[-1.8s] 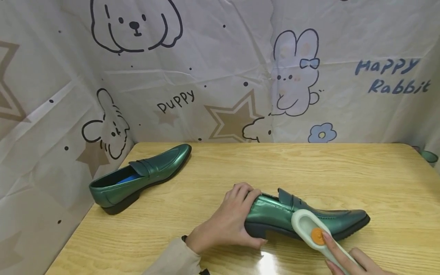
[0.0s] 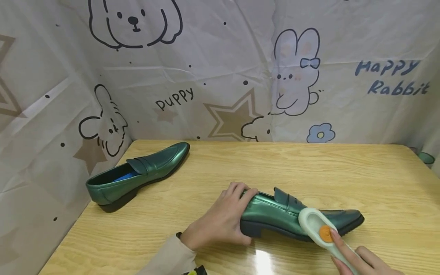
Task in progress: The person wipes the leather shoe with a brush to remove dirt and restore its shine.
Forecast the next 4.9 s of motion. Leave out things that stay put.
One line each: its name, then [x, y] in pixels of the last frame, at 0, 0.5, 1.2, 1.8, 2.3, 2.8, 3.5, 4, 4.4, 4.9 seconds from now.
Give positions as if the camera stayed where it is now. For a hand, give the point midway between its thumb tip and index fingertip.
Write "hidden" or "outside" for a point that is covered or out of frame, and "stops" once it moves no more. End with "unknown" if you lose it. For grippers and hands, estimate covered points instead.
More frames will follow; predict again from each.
pale green shoe brush with orange button: [327, 234] [314, 241] [328, 229] [322, 235] [351, 218] [345, 221] [328, 231] [350, 218] [357, 216] [366, 214]
left hand: [251, 211] [241, 205] stops
right hand: [319, 243] [310, 248] [321, 234] [318, 240] [345, 226] [339, 228] [321, 235] [343, 224] [352, 221] [363, 216]

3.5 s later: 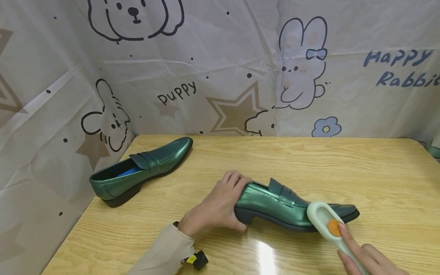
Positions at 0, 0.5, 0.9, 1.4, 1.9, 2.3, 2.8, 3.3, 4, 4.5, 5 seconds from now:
pale green shoe brush with orange button: [334, 228] [358, 215] [365, 212] [374, 210] [380, 210] [379, 209] [350, 216] [349, 215] [331, 224] [333, 222] [353, 212]
right hand: [328, 232] [350, 221] [360, 218] [371, 212] [379, 211] [373, 213] [345, 221] [345, 220] [328, 229] [330, 227] [343, 216]

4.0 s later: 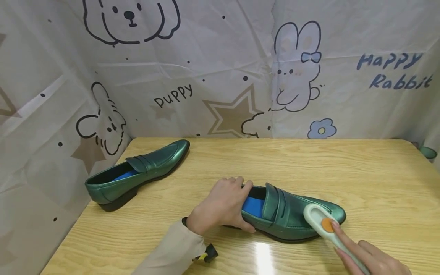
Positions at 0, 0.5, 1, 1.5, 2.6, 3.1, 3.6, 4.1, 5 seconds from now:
pale green shoe brush with orange button: [328, 225] [329, 223] [348, 212] [335, 216] [347, 212] [343, 214] [321, 230] [328, 221] [340, 214]
right hand: [325, 230] [327, 227] [339, 217] [334, 220] [338, 218] [337, 220] [317, 236] [323, 228] [333, 220]

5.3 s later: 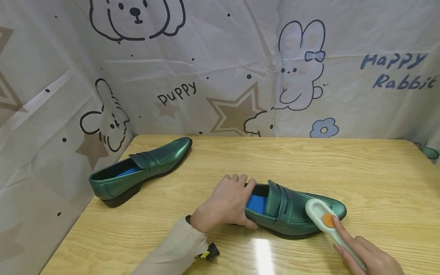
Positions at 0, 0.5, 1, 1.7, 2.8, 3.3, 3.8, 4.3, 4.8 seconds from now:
green leather loafer: [289, 209] [289, 210] [290, 209] [290, 209] [290, 210] [291, 210] [285, 212] [286, 208] [293, 201]
pale green shoe brush with orange button: [329, 220] [344, 212] [331, 217] [343, 212] [335, 211] [322, 201] [310, 208] [306, 189] [297, 215]
right hand: [325, 228] [337, 219] [328, 224] [335, 219] [329, 218] [315, 206] [308, 213] [302, 194] [295, 218]

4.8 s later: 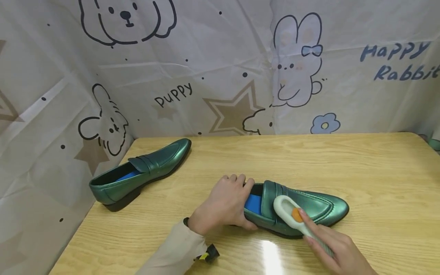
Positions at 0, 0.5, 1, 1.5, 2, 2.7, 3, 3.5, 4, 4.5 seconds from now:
green leather loafer: [293, 200] [286, 212] [288, 213] [287, 219] [285, 219] [285, 215] [286, 223] [286, 225] [284, 211] [274, 191]
pale green shoe brush with orange button: [297, 215] [293, 189] [294, 186] [289, 198] [288, 198] [292, 193] [289, 203] [286, 207] [297, 188] [297, 191]
left hand: [248, 202] [249, 202] [250, 206] [249, 205] [249, 202] [248, 202] [249, 202] [248, 202] [247, 202] [241, 188]
right hand: [295, 218] [291, 197] [294, 192] [291, 203] [289, 203] [291, 200] [289, 206] [287, 207] [294, 197] [294, 197]

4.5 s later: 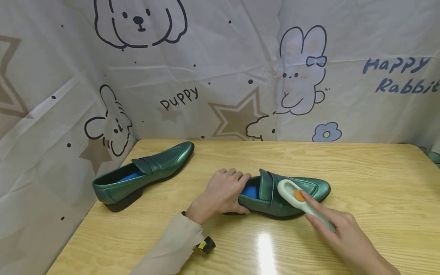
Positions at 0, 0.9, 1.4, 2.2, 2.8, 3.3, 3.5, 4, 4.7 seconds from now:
green leather loafer: [276, 196] [273, 202] [265, 228] [274, 207] [275, 207] [277, 212] stops
pale green shoe brush with orange button: [300, 196] [295, 193] [269, 201] [229, 213] [232, 215] [226, 233] [230, 219] [229, 229] [233, 225]
left hand: [244, 192] [244, 203] [242, 227] [225, 218] stops
right hand: [297, 202] [295, 199] [271, 206] [232, 219] [232, 222] [229, 232] [230, 228] [232, 227] [234, 227]

